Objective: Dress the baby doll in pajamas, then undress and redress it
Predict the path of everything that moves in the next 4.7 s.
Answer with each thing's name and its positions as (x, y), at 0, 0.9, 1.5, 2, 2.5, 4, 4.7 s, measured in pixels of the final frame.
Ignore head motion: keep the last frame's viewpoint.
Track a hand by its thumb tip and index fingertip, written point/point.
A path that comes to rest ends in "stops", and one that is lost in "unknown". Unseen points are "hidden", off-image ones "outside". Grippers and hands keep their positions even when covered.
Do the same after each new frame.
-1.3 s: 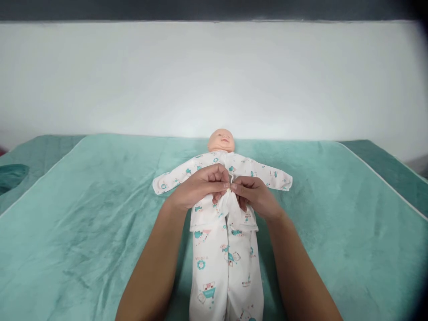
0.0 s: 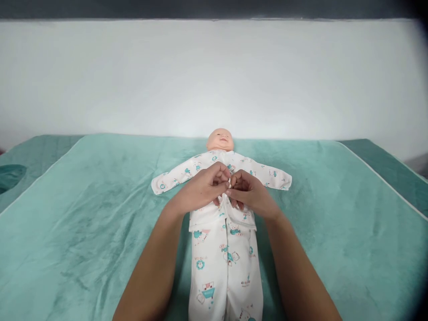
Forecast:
left hand: (232, 184)/(231, 181) (222, 189)/(222, 190) (209, 227)/(213, 222) (189, 235)/(189, 230) (191, 231)/(192, 227) (172, 215)/(177, 212) (151, 184)/(152, 185)
right hand: (226, 190)/(233, 188) (232, 186)/(240, 198) (238, 229)/(239, 234) (256, 224)/(253, 226) (253, 237)/(249, 232) (276, 201)/(274, 198) (282, 172)/(284, 178)

